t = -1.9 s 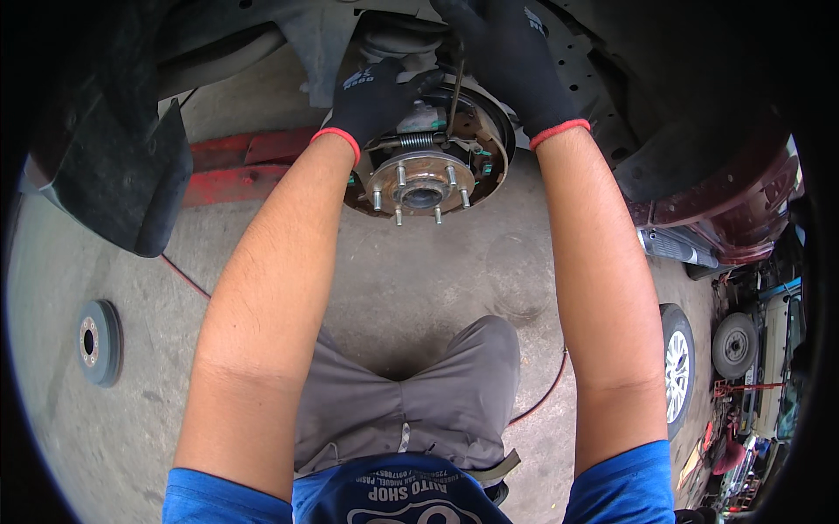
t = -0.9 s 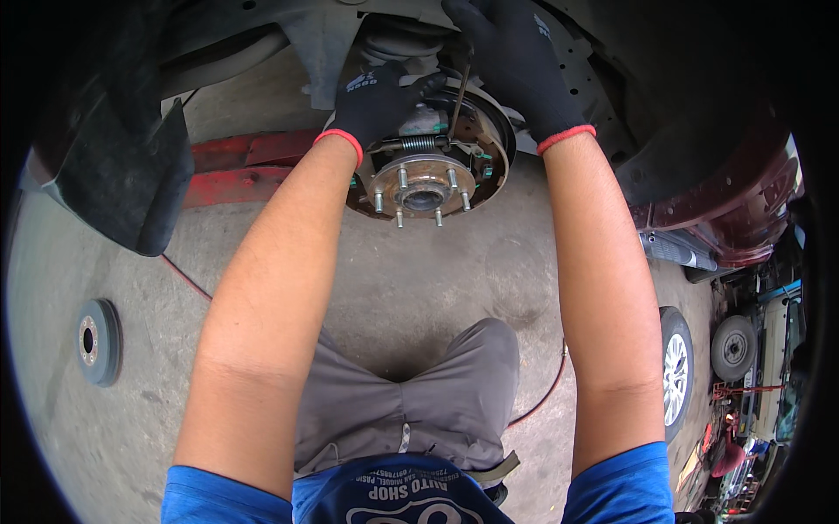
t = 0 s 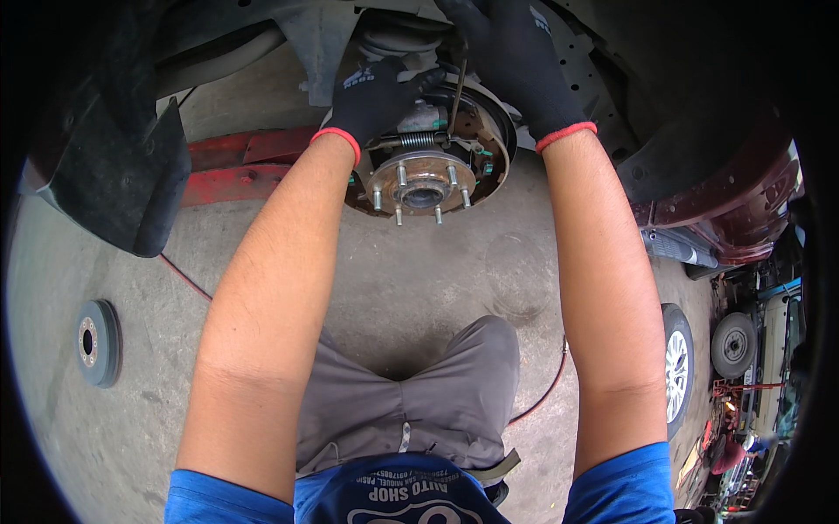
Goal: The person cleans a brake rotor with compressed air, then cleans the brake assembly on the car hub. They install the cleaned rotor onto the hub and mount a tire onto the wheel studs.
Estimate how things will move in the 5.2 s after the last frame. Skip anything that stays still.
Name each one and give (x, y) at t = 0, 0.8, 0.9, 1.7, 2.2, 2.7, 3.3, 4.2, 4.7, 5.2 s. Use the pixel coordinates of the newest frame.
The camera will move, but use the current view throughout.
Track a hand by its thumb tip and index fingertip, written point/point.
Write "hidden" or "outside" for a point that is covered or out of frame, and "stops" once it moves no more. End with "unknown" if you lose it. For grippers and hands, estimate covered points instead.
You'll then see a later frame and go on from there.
black-handled screwdriver: (463, 68) (461, 69) (464, 71) (463, 73) (471, 80) (455, 80) (592, 233) (457, 290) (231, 429) (279, 409)
left hand: (441, 81)/(401, 67) (438, 83)/(400, 66) (439, 83)/(400, 65) (434, 84)/(401, 65) (442, 84)/(402, 65) (431, 86)/(402, 66) (408, 92)/(406, 65) (430, 279)/(432, 241) (236, 437)/(233, 446) (227, 408)/(217, 402)
right hand: outside (442, 4)/outside (447, 4)/outside (446, 5)/outside (454, 28)/(484, 28) (432, 9)/outside (616, 229)/(618, 227) (509, 301)/(497, 289) (540, 369)/(547, 373) (561, 369)/(559, 371)

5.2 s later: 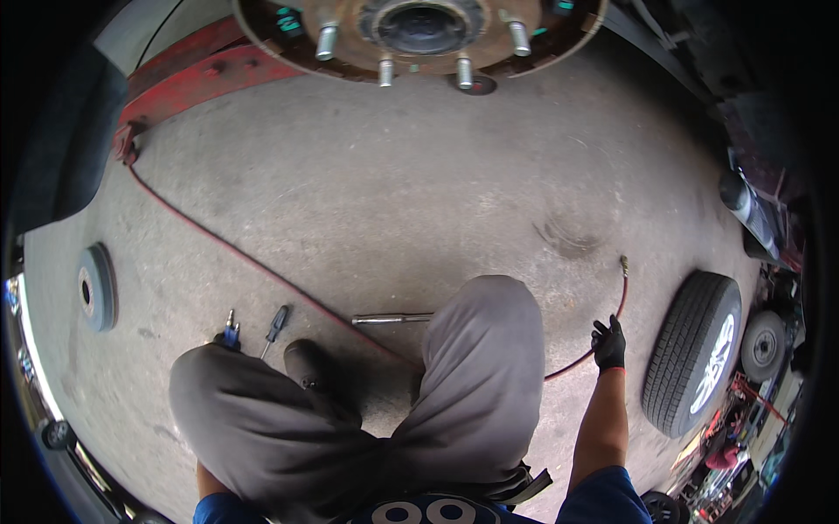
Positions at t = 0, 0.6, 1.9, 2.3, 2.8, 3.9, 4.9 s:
blue air blow gun with long nozzle: (229, 337) (139, 317) (261, 296) (266, 279) (466, 300) (597, 217) (610, 214)
red air hose: (581, 360) (616, 353) (160, 395) (162, 385) (597, 493) hidden hidden
left hand: (221, 333)/(210, 327) (151, 313)/(137, 304) (336, 308)/(336, 293) (347, 319)/(346, 303) (557, 411)/(609, 388) (495, 35)/outside (496, 41)/outside
right hand: (608, 320)/(605, 321) (649, 269)/(642, 248) (397, 365)/(395, 329) (388, 367)/(388, 363) (531, 408)/(512, 393) (662, 432)/(674, 321) (654, 411)/(668, 313)

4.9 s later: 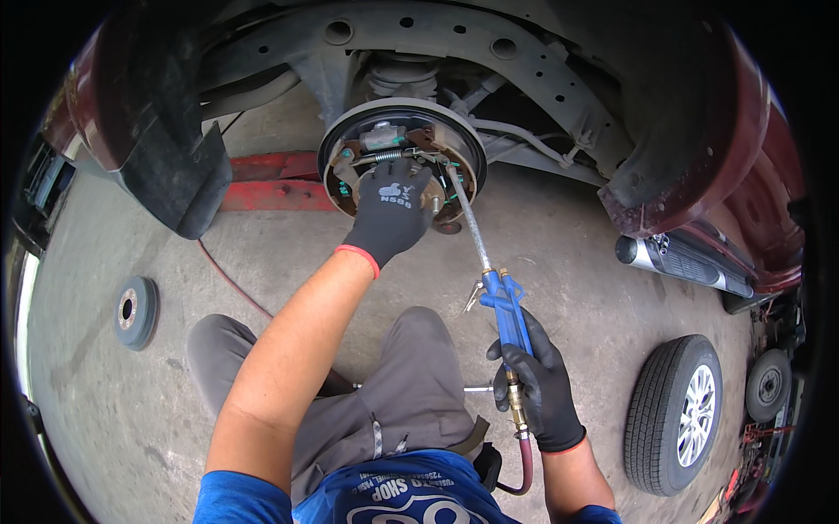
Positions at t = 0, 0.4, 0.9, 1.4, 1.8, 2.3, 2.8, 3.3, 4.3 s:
black-handled screwdriver: (224, 380) (224, 380) (224, 380) (224, 380) (224, 380) (224, 380) (226, 383) (279, 334) (263, 364)
blue air blow gun with long nozzle: (493, 282) (487, 281) (482, 284) (471, 284) (428, 310) (486, 313) (519, 346) (524, 320) (478, 307)
red air hose: (527, 478) (529, 478) (531, 479) (528, 474) (520, 459) (495, 482) (492, 479) (436, 471) (417, 453)
left hand: (426, 208)/(424, 172) (424, 209)/(424, 172) (417, 214)/(415, 175) (286, 225)/(281, 185) (149, 362)/(139, 349) (239, 411)/(245, 411) (243, 383)/(250, 389) (275, 350)/(282, 346) (262, 379)/(269, 375)
right hand: (510, 354)/(511, 309) (511, 357)/(510, 311) (506, 362)/(505, 314) (496, 368)/(489, 319) (474, 368)/(463, 323) (499, 392)/(510, 340) (538, 404)/(549, 365) (534, 386)/(549, 348) (485, 358)/(495, 331)

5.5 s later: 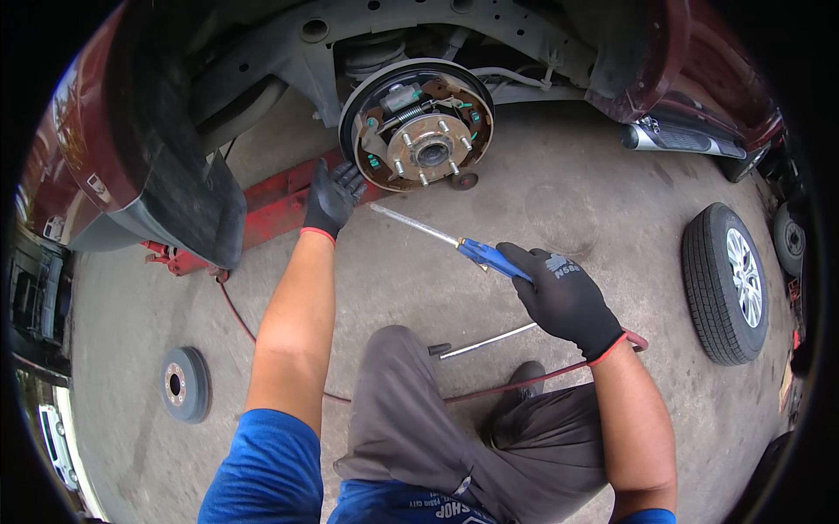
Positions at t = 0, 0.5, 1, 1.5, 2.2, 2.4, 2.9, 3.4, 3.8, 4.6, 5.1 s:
blue air blow gun with long nozzle: (469, 248) (465, 237) (451, 234) (456, 233) (456, 208) (456, 194) (464, 195) (465, 206) (463, 226) (526, 230) (530, 162)
red air hose: (531, 383) (532, 380) (532, 381) (532, 380) (526, 388) (528, 388) (535, 383) (536, 380) (533, 376) (556, 381) (535, 386)
left hand: (321, 160)/(351, 162) (308, 168)/(345, 167) (327, 178)/(356, 180) (329, 182)/(354, 181) (335, 137)/(354, 134) (344, 125)/(355, 118) (361, 115)/(358, 110) (336, 128)/(348, 130) (333, 157)/(355, 149) (346, 158)/(357, 156) (399, 88)/(391, 81)
right hand: (521, 279)/(507, 247) (514, 270)/(500, 241) (508, 269)/(496, 236) (512, 265)/(501, 232) (501, 256)/(497, 217) (503, 257)/(500, 214) (509, 254)/(507, 208) (510, 256)/(504, 212) (505, 269)/(496, 235) (566, 264)/(560, 233) (573, 226)/(573, 183)

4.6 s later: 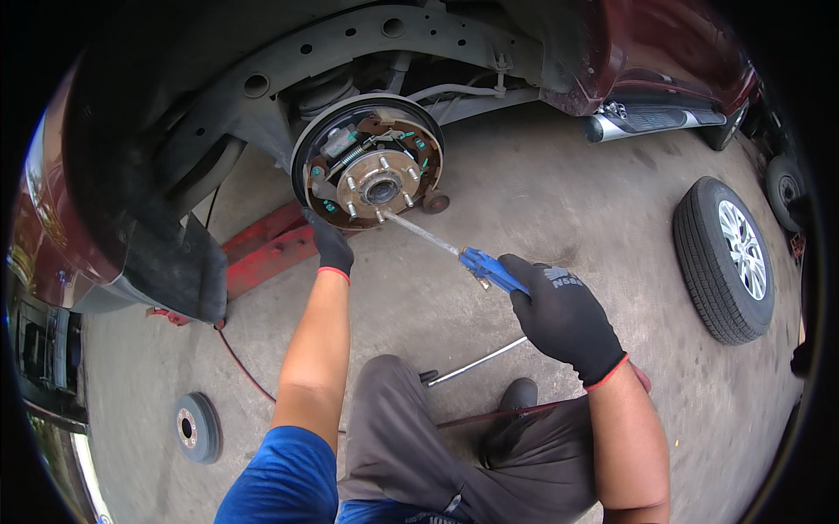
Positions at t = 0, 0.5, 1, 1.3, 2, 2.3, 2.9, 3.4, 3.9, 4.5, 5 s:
blue air blow gun with long nozzle: (471, 259) (454, 192) (461, 175) (496, 175) (405, 175) (500, 167) (530, 162) (536, 198) (523, 218) (534, 220) (515, 210)
red air hose: (518, 411) (485, 422) (477, 428) (474, 426) (635, 330) (661, 352) (683, 338) (682, 354) (664, 372) (671, 358) (663, 361)
left hand: (306, 205)/(321, 200) (336, 132)/(332, 125) (361, 121)/(346, 122) (405, 120)/(382, 113) (323, 139)/(320, 139) (376, 121)/(366, 116) (434, 156)/(420, 118) (414, 154)/(406, 113) (458, 202)/(438, 179) (454, 197)/(424, 165) (443, 206)/(417, 191)
right hand: (519, 289)/(509, 256) (512, 251)/(505, 204) (518, 231)/(512, 187) (549, 230)/(545, 186) (480, 215)/(458, 171) (550, 211)/(542, 175) (578, 207)/(570, 178) (579, 226)/(568, 197) (568, 257)/(558, 228) (573, 253)/(565, 224) (559, 254)/(551, 224)

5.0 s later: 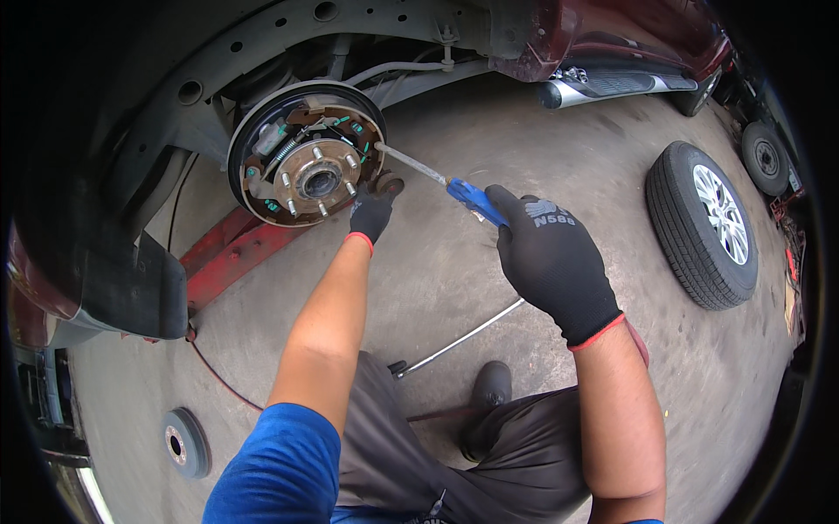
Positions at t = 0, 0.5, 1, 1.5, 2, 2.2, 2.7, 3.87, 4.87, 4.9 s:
blue air blow gun with long nozzle: (458, 189) (359, 262) (335, 261) (407, 230) (406, 243) (447, 195) (428, 178) (243, 208) (252, 240) (258, 247)
red air hose: (641, 346) (575, 344) (564, 355) (592, 350) (591, 339) (436, 415) (408, 441) (376, 445) (395, 439) (400, 437)
left hand: (393, 190)/(366, 178) (303, 228)/(314, 227) (246, 210)/(273, 196) (269, 221)/(303, 214) (265, 217)/(297, 203) (251, 215)/(284, 199) (230, 204)/(266, 200) (235, 180)/(257, 174) (220, 204)/(252, 189) (223, 207)/(255, 192)
right hand: (512, 232)/(501, 200) (418, 282)/(397, 255) (387, 281)/(374, 258) (438, 256)/(432, 239) (444, 261)/(439, 249) (478, 223)/(475, 207) (494, 225)/(486, 190) (312, 210)/(281, 173) (312, 254)/(284, 216) (316, 259)/(290, 223)

